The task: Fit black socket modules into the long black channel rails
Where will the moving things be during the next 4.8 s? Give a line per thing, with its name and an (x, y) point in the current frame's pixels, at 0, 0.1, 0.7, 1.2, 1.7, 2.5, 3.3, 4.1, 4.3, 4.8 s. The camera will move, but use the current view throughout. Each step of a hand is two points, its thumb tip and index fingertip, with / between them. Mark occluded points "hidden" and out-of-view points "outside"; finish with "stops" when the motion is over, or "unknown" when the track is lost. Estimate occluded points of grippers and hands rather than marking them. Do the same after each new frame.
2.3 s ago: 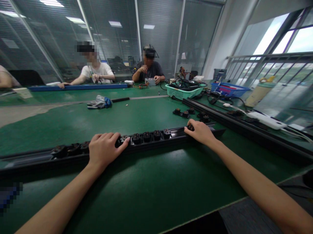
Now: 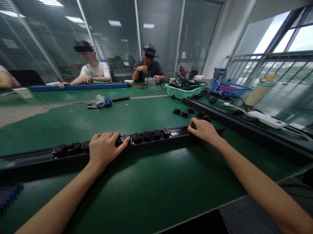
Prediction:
black socket module: (194, 126) (194, 126) (195, 125) (196, 125) (199, 125) (201, 124) (206, 123) (213, 121) (215, 121) (221, 120)
right hand: (189, 126)/(192, 126) (189, 127)/(192, 126) (190, 126)/(194, 126) (191, 126)/(196, 126) (193, 126)/(199, 126) (195, 125)/(201, 126) (200, 124)/(206, 124) (206, 123)/(212, 123) (207, 123)/(214, 123) (212, 122)/(219, 122)

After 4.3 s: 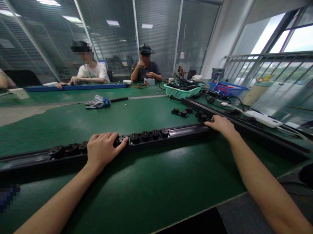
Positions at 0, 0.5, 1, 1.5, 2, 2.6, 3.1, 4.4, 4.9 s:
black socket module: (212, 121) (218, 120) (221, 120) (222, 120) (217, 121) (188, 118) stops
black socket module: (164, 133) (164, 133) (164, 133) (164, 133) (164, 133) (164, 133) (164, 133) (168, 132) (170, 131)
right hand: (205, 123)/(211, 123) (210, 122)/(216, 122) (213, 122)/(218, 122) (217, 121)/(222, 120) (215, 116)/(216, 123) (209, 114)/(205, 119) (189, 119)/(186, 114) (164, 134)/(164, 131) (167, 133)/(166, 129)

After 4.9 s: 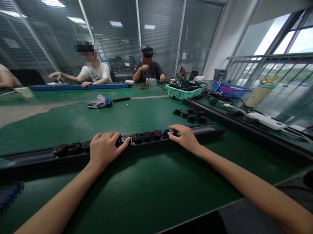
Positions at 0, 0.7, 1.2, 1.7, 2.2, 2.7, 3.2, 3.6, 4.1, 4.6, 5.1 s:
black socket module: (173, 132) (174, 132) (174, 133) (176, 132) (177, 131) (179, 130) (181, 130) (184, 129) (188, 129) (188, 129) (192, 127)
right hand: (169, 133)/(168, 130) (170, 134)/(169, 131) (171, 133)/(170, 132) (172, 133)/(171, 131) (173, 132)/(174, 128) (174, 131)/(176, 130) (176, 131)/(178, 130) (180, 131)/(182, 129) (182, 130)/(186, 128) (183, 130)/(187, 128) (187, 130)/(190, 127)

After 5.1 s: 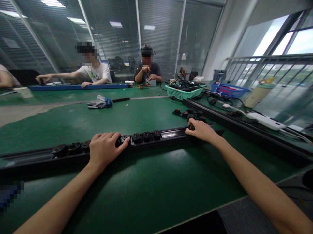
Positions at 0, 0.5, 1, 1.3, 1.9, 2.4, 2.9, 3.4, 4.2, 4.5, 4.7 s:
black socket module: (191, 127) (193, 127) (197, 125) (199, 124) (202, 123) (207, 122) (212, 122) (219, 122) (227, 121) (225, 121) (219, 120)
right hand: (186, 130)/(189, 127) (184, 127)/(193, 128) (194, 125)/(199, 125) (195, 124)/(201, 125) (199, 124)/(204, 124) (203, 123)/(209, 123) (208, 122)/(214, 122) (216, 121)/(223, 121) (222, 122)/(228, 122) (220, 123)/(223, 121) (216, 116)/(219, 120)

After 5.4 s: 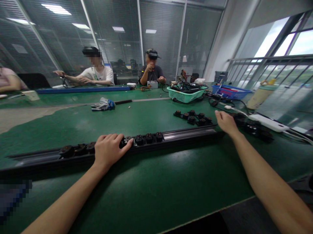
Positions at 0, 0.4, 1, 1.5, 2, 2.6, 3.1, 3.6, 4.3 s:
black socket module: (159, 136) (159, 136) (160, 137) (163, 137) (164, 136) (168, 135) (170, 135) (172, 134) (175, 133)
right hand: (216, 112)/(215, 116) (172, 132)/(172, 130) (156, 141)/(158, 136) (158, 140)/(161, 135) (160, 139)/(162, 135) (163, 138)/(165, 136) (166, 137)/(168, 135) (167, 135)/(169, 135) (171, 134)/(173, 134)

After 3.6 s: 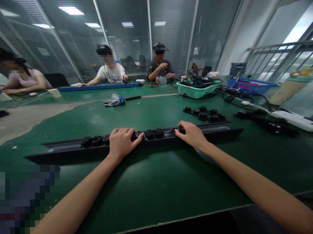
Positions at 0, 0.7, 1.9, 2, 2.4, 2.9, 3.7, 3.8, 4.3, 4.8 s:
black socket module: (181, 129) (184, 128) (187, 128) (188, 128) (189, 128) stops
right hand: (176, 130)/(179, 130) (180, 129)/(183, 129) (183, 129)/(187, 127) (183, 130)/(186, 127) (183, 130)/(187, 128) (184, 129)/(187, 128) stops

